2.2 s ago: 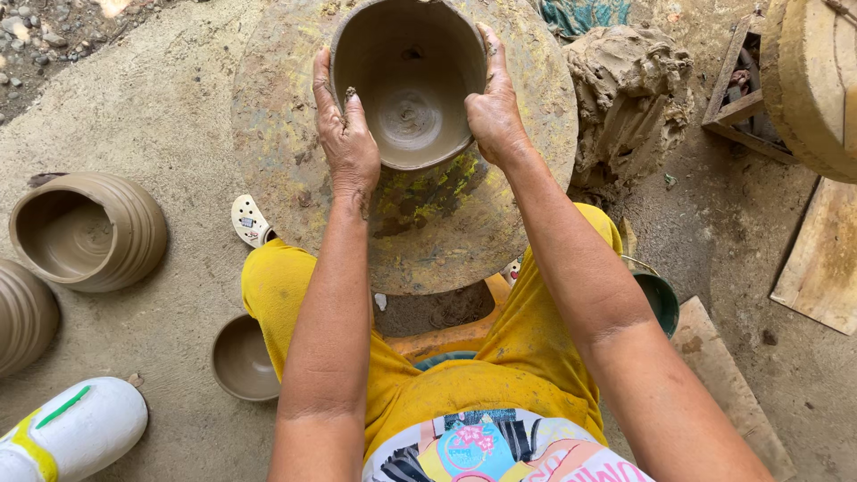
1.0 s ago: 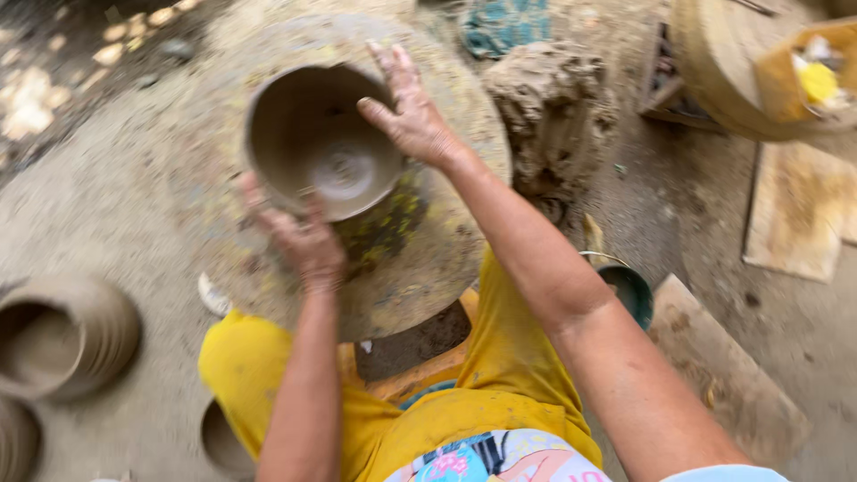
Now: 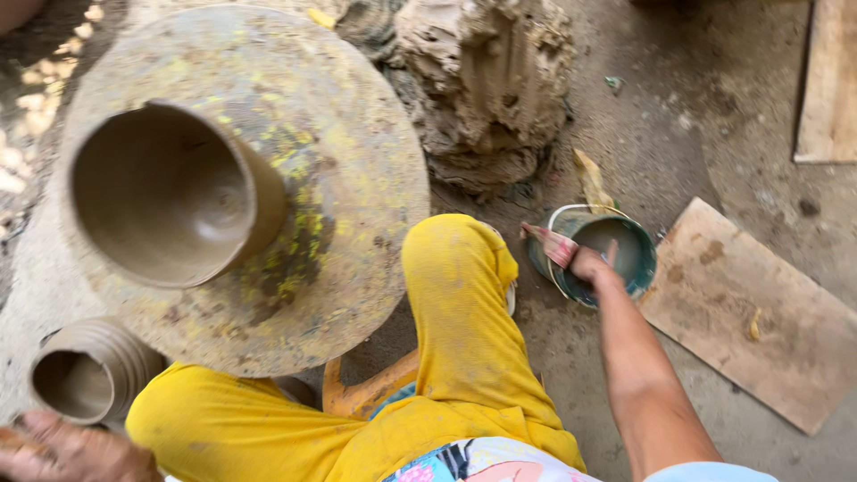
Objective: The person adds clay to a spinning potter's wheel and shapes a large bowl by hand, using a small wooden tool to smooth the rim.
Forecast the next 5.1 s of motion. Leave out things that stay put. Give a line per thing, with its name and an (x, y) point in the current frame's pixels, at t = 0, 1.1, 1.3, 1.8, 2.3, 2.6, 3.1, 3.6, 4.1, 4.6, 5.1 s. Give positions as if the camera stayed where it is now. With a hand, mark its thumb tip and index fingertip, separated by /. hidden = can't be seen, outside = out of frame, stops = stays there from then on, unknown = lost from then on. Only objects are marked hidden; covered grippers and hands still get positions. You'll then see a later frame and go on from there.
wet clay bowl: (174, 195) (185, 215) (165, 206) (147, 226) stops
hand-sized piece of wet clay: hidden hidden hidden hidden hidden hidden (481, 88) (497, 124) (294, 208) (343, 258) (337, 298)
left hand: (37, 422)/outside (70, 366)/(26, 361) (72, 362)/(31, 354) (77, 353)/(50, 340) (34, 369)/(1, 358) (40, 315)/(11, 304) (73, 308)/(53, 299) (295, 312)/(275, 260) (199, 194)/(292, 136) (276, 240)/(347, 198) (266, 281)/(338, 230)
right hand: (566, 259)/(564, 253) (91, 212)/(58, 159) (173, 191)/(143, 117) (111, 331)/(77, 280) (366, 56)/(384, 8) (434, 76)/outside (474, 96)/(461, 73) (485, 131)/(488, 110) (415, 130)/(435, 41) (430, 93)/(425, 60) (454, 152)/(458, 142)

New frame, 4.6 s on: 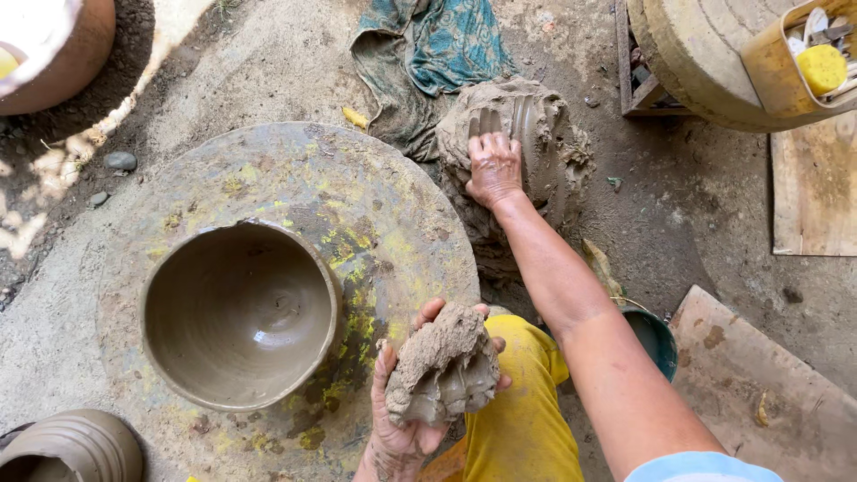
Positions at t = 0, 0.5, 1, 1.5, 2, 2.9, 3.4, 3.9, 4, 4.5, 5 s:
hand-sized piece of wet clay: (443, 364) (442, 409) (442, 341) (456, 402) outside outside outside outside outside outside outside
left hand: (383, 346)/(441, 299) (377, 391)/(439, 336) (377, 347)/(415, 288) (375, 443)/(461, 336) outside/(401, 445) outside outside outside outside outside outside
right hand: (480, 179)/(479, 150) (498, 232)/(503, 223) outside (574, 435)/(550, 310) outside/(438, 446) outside outside outside outside/(455, 473) outside/(445, 455) outside/(432, 461)

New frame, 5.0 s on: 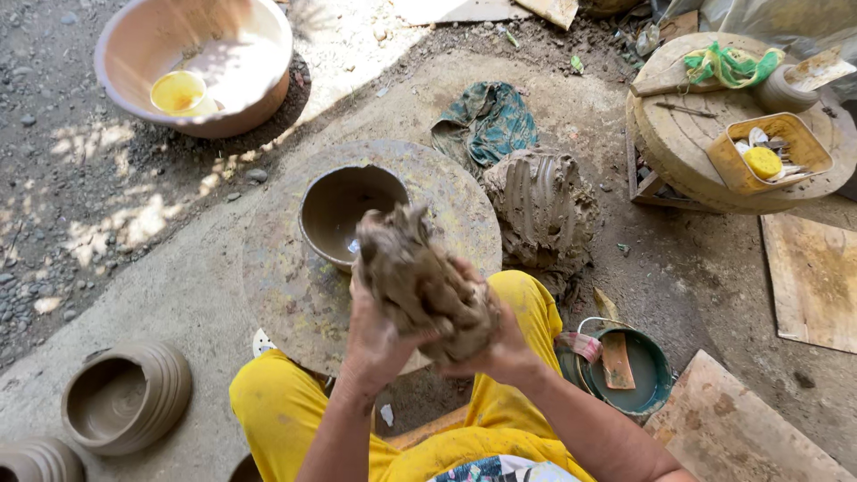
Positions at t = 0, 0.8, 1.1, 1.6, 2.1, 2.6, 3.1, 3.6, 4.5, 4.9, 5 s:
hand-sized piece of wet clay: (424, 284) (424, 277) (408, 293) (413, 267) (425, 260) (454, 295) (461, 301) (460, 285) (481, 261) (497, 244) (511, 243)
left hand: (457, 325)/(428, 264) (466, 334)/(413, 272) (446, 327)/(416, 294) (472, 325)/(421, 276) (473, 337)/(429, 276) (463, 340)/(417, 309) (486, 376)/(458, 325) (492, 382)/(484, 347) (472, 387)/(436, 297) (471, 341)/(388, 264) (470, 328)/(377, 264)
right hand: (438, 370)/(452, 259) (431, 370)/(454, 282) (437, 387)/(455, 282) (427, 360)/(465, 274) (427, 350)/(449, 269) (477, 311)/(492, 184) (484, 297)/(433, 216) (471, 280)/(448, 194) (443, 309)/(448, 238) (435, 283)/(461, 231) (437, 273)/(471, 222)

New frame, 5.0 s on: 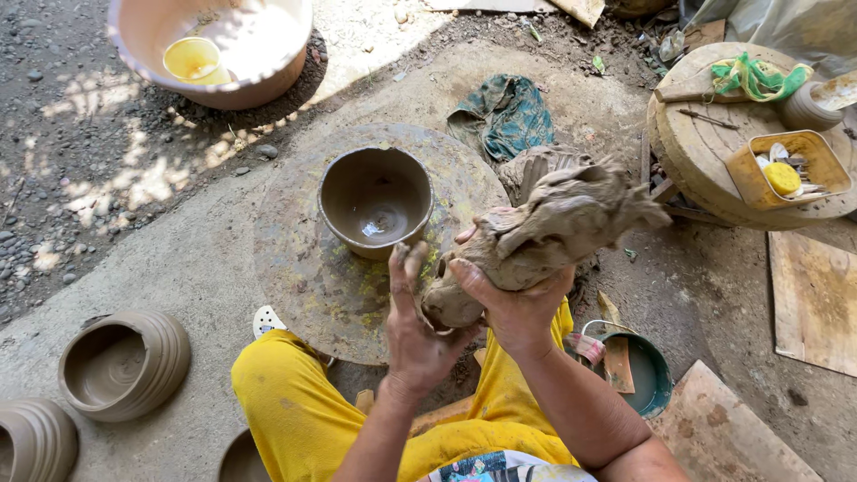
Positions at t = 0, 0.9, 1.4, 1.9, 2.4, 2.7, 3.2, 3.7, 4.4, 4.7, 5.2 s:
hand-sized piece of wet clay: (538, 241) (473, 263) (439, 272) (463, 275) (491, 257) (530, 241) (500, 194) (484, 201) (486, 207) (488, 203) (480, 191)
left hand: (483, 323)/(396, 250) (491, 365)/(450, 270) (484, 338)/(439, 271) (455, 381)/(465, 265) (471, 379)/(508, 284) (463, 371)/(470, 241) (402, 274)/(398, 195) (393, 266)/(382, 210) (371, 243)/(327, 218) (368, 240)/(319, 208) (391, 275)/(394, 186)
right hand: (461, 265)/(501, 216) (448, 313)/(459, 209) (405, 320)/(426, 194) (446, 323)/(425, 207) (500, 281)/(472, 150) (540, 216)/(550, 113) (547, 144)/(592, 101) (539, 161)/(565, 130) (541, 171)/(557, 146) (543, 169)/(560, 142) (520, 146)/(543, 106)

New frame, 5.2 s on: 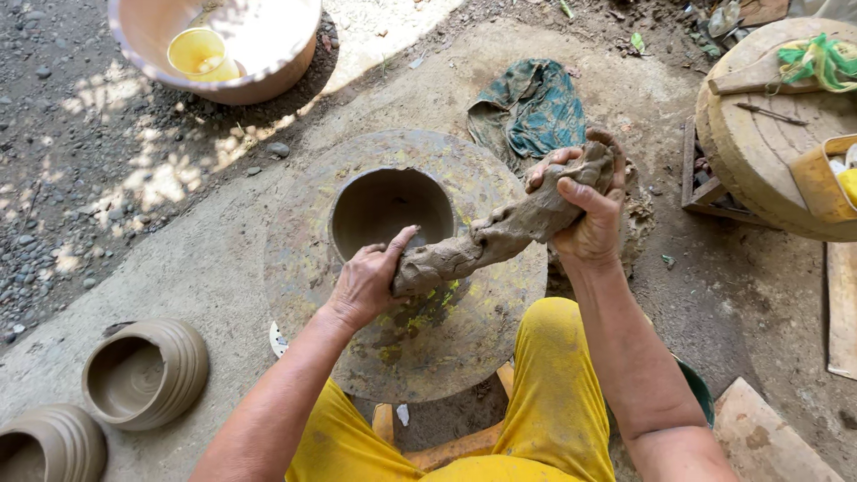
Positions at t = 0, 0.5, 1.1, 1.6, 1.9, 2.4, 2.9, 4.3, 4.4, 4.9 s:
hand-sized piece of wet clay: (509, 228) (507, 212) (503, 195) (502, 175) (497, 164) (477, 191) (495, 209) (469, 230) (469, 230) (466, 236)
left hand: (409, 307)/(411, 216) (421, 303)/(418, 207) (439, 296)/(428, 194) (456, 282)/(428, 182) (453, 264)/(424, 182) (344, 312)/(292, 314) (414, 282)/(399, 188) (424, 295)/(444, 201) stops
right hand: (560, 186)/(589, 134) (550, 164)/(577, 110) (539, 138)/(563, 87) (525, 119)/(550, 72) (519, 111)/(544, 66) (528, 115)/(553, 73) (533, 157)/(560, 110) (504, 177)/(524, 150) (505, 180)/(523, 154) (503, 190)/(517, 168)

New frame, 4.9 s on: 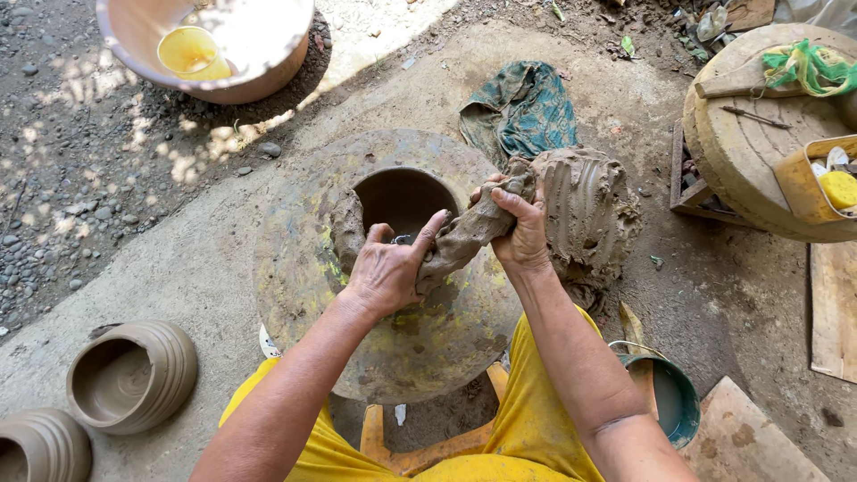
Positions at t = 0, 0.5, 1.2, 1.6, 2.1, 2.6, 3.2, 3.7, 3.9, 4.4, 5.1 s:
wet clay bowl: (399, 228) (399, 229) (397, 235) (396, 237) (402, 236) (402, 236) (402, 237) (400, 238) (398, 239) (396, 243) (395, 246)
hand-sized piece of wet clay: (459, 241) (457, 251) (456, 245) (459, 237) (431, 259) (424, 268) (446, 259) (447, 254) (454, 253) (448, 244) (451, 242)
left hand: (420, 301)/(440, 206) (430, 300)/(444, 205) (453, 296)/(439, 190) (455, 271)/(431, 181) (324, 320)/(279, 317) (329, 266)/(286, 257) (433, 301)/(437, 207) (433, 301)/(441, 208) (436, 312)/(436, 209) (444, 302)/(434, 202) (447, 287)/(438, 203)
right hand: (495, 195)/(509, 174) (495, 199)/(506, 178) (483, 188)/(482, 175) (474, 179)/(477, 164) (482, 149)/(483, 133) (469, 188)/(480, 177) (456, 207)/(466, 193) (454, 212)/(458, 203) (501, 184)/(476, 175) (483, 251)/(485, 212) (463, 258)/(490, 229)

